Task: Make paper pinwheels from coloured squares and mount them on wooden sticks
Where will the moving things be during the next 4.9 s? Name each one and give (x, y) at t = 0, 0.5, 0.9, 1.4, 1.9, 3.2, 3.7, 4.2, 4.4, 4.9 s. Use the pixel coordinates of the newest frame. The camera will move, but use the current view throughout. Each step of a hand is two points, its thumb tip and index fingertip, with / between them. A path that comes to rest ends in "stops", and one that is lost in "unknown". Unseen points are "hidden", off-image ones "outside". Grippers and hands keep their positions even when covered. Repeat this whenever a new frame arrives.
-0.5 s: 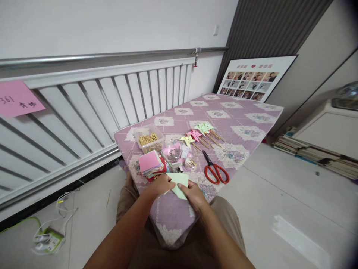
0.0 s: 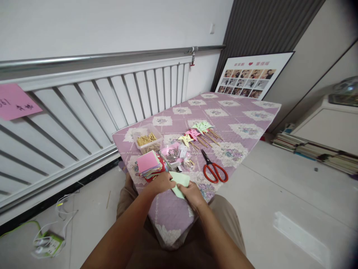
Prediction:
light green paper square (pinwheel): (178, 182) (183, 178) (183, 178) (183, 177) (173, 174) (177, 178) (177, 178) (172, 180) (170, 188) (169, 191)
left hand: (173, 185)/(171, 186) (168, 182)/(169, 185) (182, 181)/(180, 180) (181, 178)/(180, 177) (172, 173)/(171, 171) (176, 180)/(175, 182) (176, 180)/(174, 183) (169, 181)/(169, 182) (167, 187)/(169, 187) (168, 190)/(170, 189)
right hand: (177, 185)/(176, 182) (182, 179)/(182, 178) (183, 178)/(183, 177) (183, 178)/(183, 177) (178, 187)/(176, 181) (180, 183)/(180, 187) (179, 184)/(180, 187) (188, 179)/(188, 181) (183, 183)/(183, 184) (178, 197)/(175, 194)

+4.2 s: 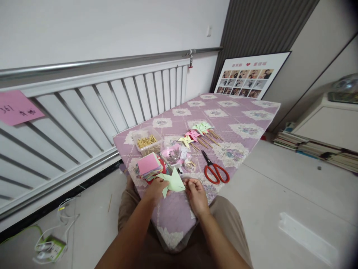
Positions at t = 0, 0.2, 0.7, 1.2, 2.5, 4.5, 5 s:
light green paper square (pinwheel): (172, 182) (171, 190) stops
left hand: (170, 182)/(170, 184) (168, 189)/(170, 189) (169, 192)/(171, 191) (169, 194)/(168, 192) (169, 194)/(169, 196) (169, 193)/(170, 196) (168, 191)/(170, 191)
right hand: (189, 181)/(189, 182) (184, 185)/(184, 185) (179, 198)/(176, 195) (175, 194)/(176, 198) (173, 192)/(175, 196) (174, 192)/(180, 175) (186, 183)/(188, 178)

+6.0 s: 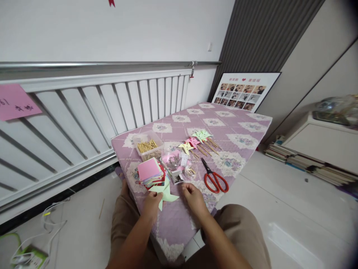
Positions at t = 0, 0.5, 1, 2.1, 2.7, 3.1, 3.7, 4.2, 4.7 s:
light green paper square (pinwheel): (164, 192) (164, 192) (164, 192) (172, 191) (175, 191) stops
small metal pin: hidden hidden hidden hidden (195, 195) (182, 194) (176, 194) hidden hidden
left hand: (162, 192)/(164, 192) (163, 190)/(163, 190) (164, 190)/(164, 190) (171, 190)/(172, 192) (174, 192)/(175, 194) (175, 194)/(175, 198) stops
right hand: (184, 186)/(181, 188) (177, 178)/(176, 180) (176, 177)/(175, 179) (189, 190)/(187, 192) (196, 191)/(196, 195) (183, 193)/(183, 196) (179, 196)/(176, 200) (180, 196)/(178, 201) (180, 197)/(179, 200)

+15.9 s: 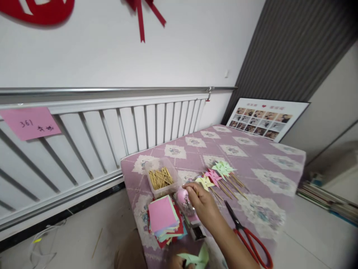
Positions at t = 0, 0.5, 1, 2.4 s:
light green paper square (pinwheel): hidden (199, 259) outside outside
wooden stick: (185, 188) outside outside outside
right hand: (187, 189)/(182, 191) (242, 263)/(224, 245) outside outside

